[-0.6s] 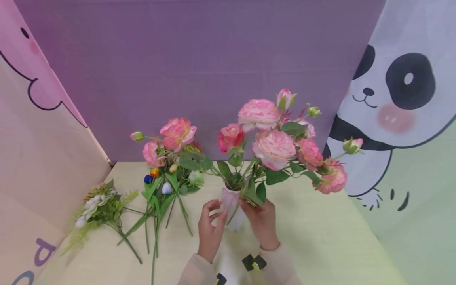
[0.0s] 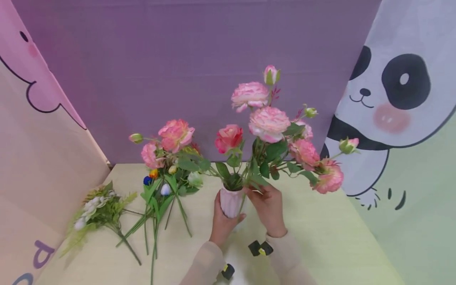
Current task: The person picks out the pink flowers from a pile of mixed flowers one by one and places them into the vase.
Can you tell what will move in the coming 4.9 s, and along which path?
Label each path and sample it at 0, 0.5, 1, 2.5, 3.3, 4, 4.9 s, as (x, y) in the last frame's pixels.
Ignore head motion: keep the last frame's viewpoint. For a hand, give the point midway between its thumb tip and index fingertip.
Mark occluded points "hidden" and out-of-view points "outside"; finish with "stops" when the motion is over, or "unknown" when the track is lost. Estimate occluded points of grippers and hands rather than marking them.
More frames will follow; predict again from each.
pink rose stem with two blooms and a bud: (261, 136) (257, 127) (257, 114) (241, 111) (225, 125) (216, 132) (208, 144)
right hand: (247, 185) (248, 177) (246, 167) (241, 161) (236, 170) (233, 175) (231, 184)

